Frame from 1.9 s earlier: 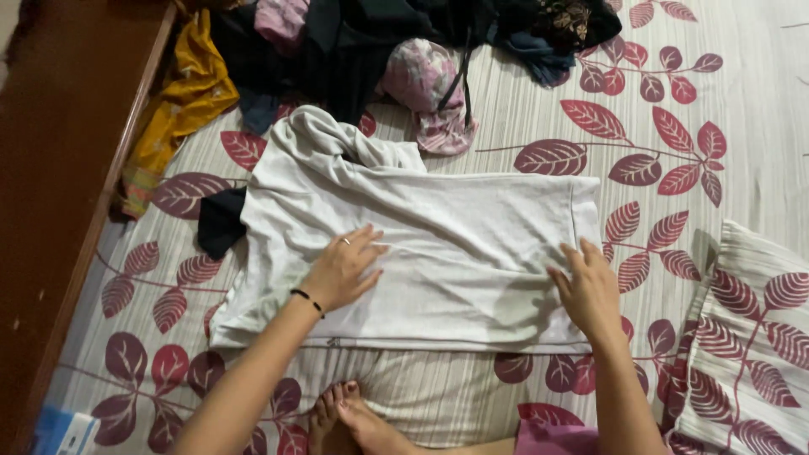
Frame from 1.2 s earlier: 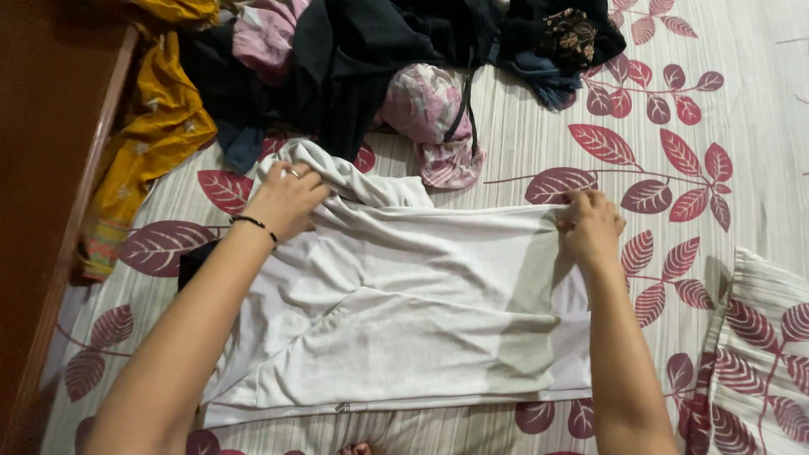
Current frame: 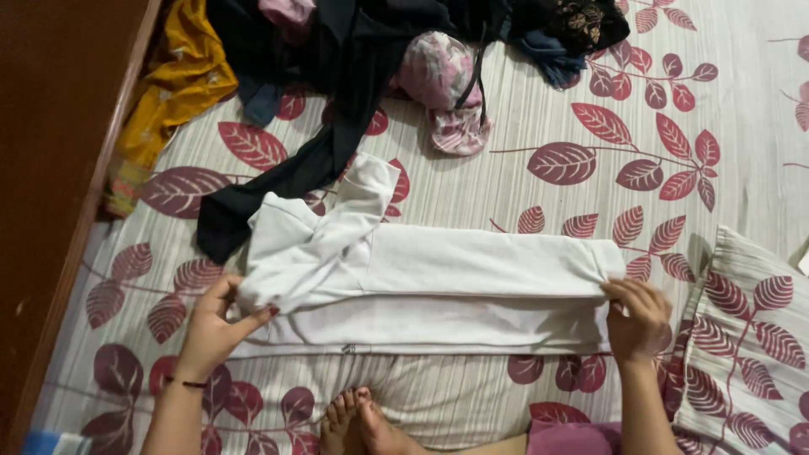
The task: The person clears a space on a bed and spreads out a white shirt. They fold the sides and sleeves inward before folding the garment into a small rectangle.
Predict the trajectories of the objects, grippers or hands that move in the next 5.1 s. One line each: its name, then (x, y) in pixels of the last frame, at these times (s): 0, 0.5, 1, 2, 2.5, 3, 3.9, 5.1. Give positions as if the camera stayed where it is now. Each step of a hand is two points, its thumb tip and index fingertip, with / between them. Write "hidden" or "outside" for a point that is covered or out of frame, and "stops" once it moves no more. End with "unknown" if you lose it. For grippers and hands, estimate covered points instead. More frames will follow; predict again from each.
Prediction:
white long-sleeved shirt: (423, 281) (434, 292) (426, 282) (422, 288) (421, 285) (437, 292) (436, 301) (427, 285)
left hand: (270, 314)/(259, 290) (257, 342)/(261, 320) (280, 209)/(258, 213) (263, 220)/(257, 205) (232, 215)/(223, 221) (335, 272)/(312, 246) (323, 389)/(329, 322) (282, 279)/(270, 239)
right hand: (616, 291)/(606, 287) (608, 317)/(600, 301) (576, 274)/(594, 245) (574, 275)/(593, 247) (574, 276)/(593, 247) (574, 275)/(591, 249) (416, 355)/(424, 333) (562, 293)/(548, 265)

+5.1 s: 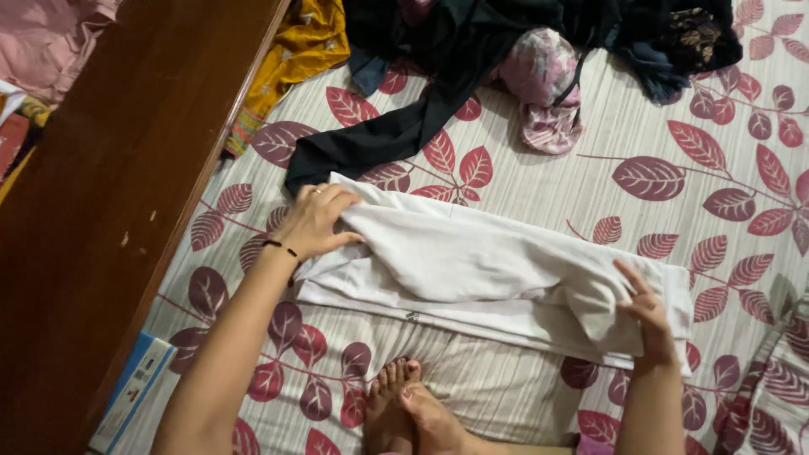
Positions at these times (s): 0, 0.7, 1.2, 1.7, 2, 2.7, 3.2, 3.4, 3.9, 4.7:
white long-sleeved shirt: (493, 272) (492, 278) (472, 281) (469, 268) (476, 268) (475, 275) (480, 266) stops
left hand: (359, 240)/(356, 201) (331, 211)/(327, 201) (328, 206)/(321, 196) (337, 194)/(319, 183) (329, 197)/(321, 180) (332, 189)/(348, 169) (417, 258)/(400, 201) (415, 258)/(397, 199) (445, 269)/(429, 208) (439, 283)/(428, 213)
right hand: (626, 308)/(614, 279) (630, 298)/(630, 267) (616, 316)/(628, 296) (642, 271)/(662, 261) (642, 271)/(651, 259) (645, 311)/(662, 288) (640, 293)/(656, 293) (656, 291)/(667, 291) (600, 284)/(620, 266) (575, 278)/(585, 266)

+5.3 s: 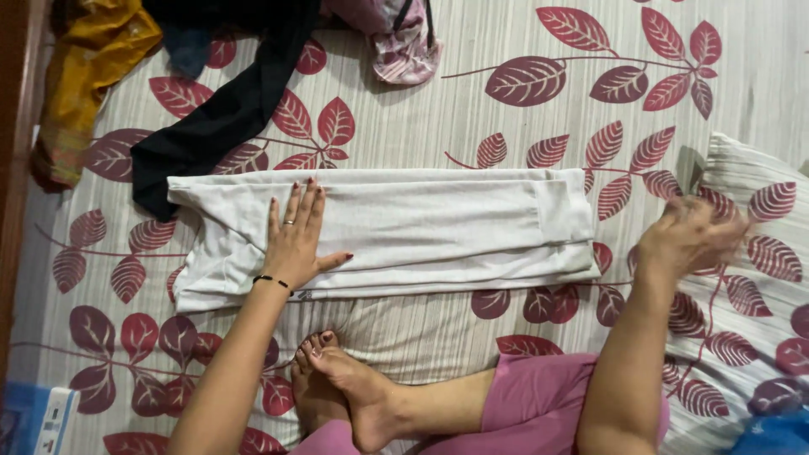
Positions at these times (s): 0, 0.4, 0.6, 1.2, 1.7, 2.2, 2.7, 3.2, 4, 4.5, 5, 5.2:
white long-sleeved shirt: (386, 233) (386, 233) (386, 233) (375, 234) (376, 234) (377, 231) (380, 225) (384, 220) (318, 218) (325, 222) (365, 232) (365, 230)
left hand: (351, 260)/(318, 189) (350, 259)/(321, 189) (351, 256)/(320, 187) (399, 294)/(411, 275) (395, 285)/(410, 273) (392, 290)/(408, 280) (392, 305)/(410, 266) (389, 280)/(392, 241) (379, 218)/(368, 188) (376, 228)/(362, 196) (419, 252)/(397, 191) (423, 260)/(416, 198)
right hand: (659, 206)/(711, 209) (488, 222)/(521, 177) (550, 216)/(572, 186) (566, 280)/(578, 266) (559, 276)/(582, 253) (577, 278)/(588, 260) (538, 217)/(587, 205) (553, 218)/(581, 203) (415, 245)/(438, 215) (451, 232)/(454, 224) (494, 247)/(519, 222) (487, 220)/(510, 193)

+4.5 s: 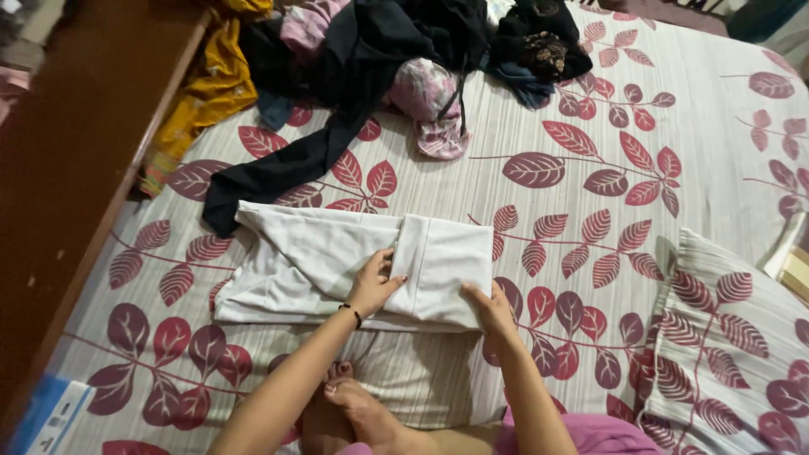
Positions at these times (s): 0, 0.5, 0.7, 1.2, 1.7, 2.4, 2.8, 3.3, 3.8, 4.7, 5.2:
white long-sleeved shirt: (360, 269) (396, 277) (398, 275) (403, 275) (402, 275) (396, 284) (396, 279) (399, 278) (402, 279) (468, 289) (406, 273)
left hand: (404, 277)/(394, 250) (442, 298)/(427, 245) (446, 304)/(442, 251) (442, 307)/(440, 254) (430, 305)/(426, 252) (427, 255)/(422, 239) (428, 242)/(420, 227) (451, 283)/(458, 258) (452, 299)/(454, 254) (432, 315)/(429, 265) (365, 266)/(367, 240)
right hand: (469, 284)/(470, 280) (506, 299)/(526, 281) (500, 275)/(518, 254) (476, 275)/(488, 247) (463, 280)/(478, 248) (474, 270)/(492, 242) (471, 267)/(490, 239) (461, 274)/(482, 243) (476, 272)/(505, 246) (560, 293)/(565, 282) (376, 258)/(392, 238)

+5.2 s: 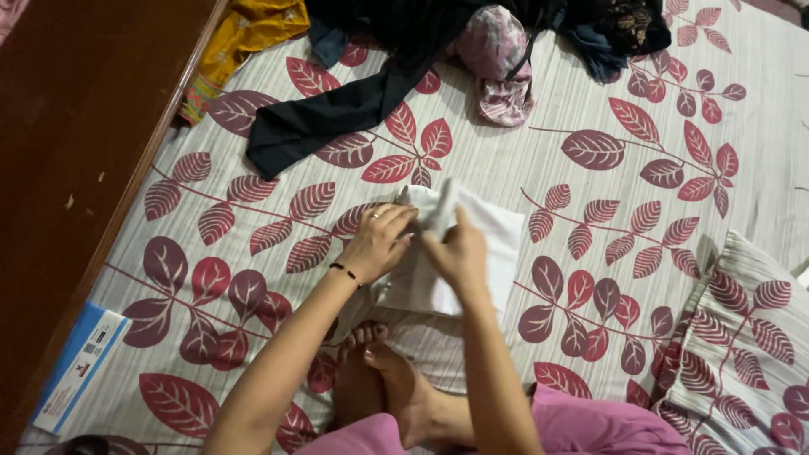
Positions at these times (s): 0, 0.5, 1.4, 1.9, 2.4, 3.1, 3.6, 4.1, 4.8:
white long-sleeved shirt: (449, 253) (438, 251) (435, 261) (455, 261) (459, 265) (453, 267) stops
left hand: (410, 240)/(414, 212) (386, 215)/(389, 198) (399, 264)/(375, 238) (402, 322)/(396, 259) (392, 305)/(415, 262) (389, 316)/(407, 268) (441, 314)/(446, 241) (427, 326)/(449, 231) (407, 304)/(436, 209)
right hand: (425, 234)/(443, 214) (381, 238)/(406, 202) (452, 244)/(469, 214) (471, 332)/(496, 269) (497, 324)/(491, 274) (501, 332)/(486, 279) (458, 298)/(487, 255) (475, 287)/(491, 249) (491, 277)/(532, 238)

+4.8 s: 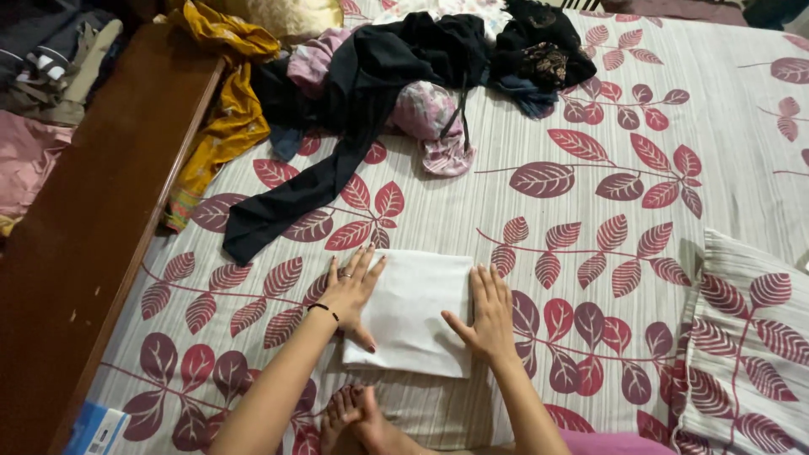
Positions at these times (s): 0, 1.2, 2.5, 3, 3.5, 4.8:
white long-sleeved shirt: (408, 312) (404, 311) (425, 291) (423, 285) (423, 281) (418, 281)
left hand: (369, 354)/(382, 257) (409, 349)/(403, 305) (368, 296)/(366, 275) (357, 313)/(349, 301) (356, 298)/(346, 286) (367, 303)/(365, 291)
right hand: (444, 313)/(477, 268) (443, 312)/(453, 304) (481, 321)/(467, 313) (414, 359)/(419, 336) (416, 349)/(412, 341) (411, 350)/(414, 334)

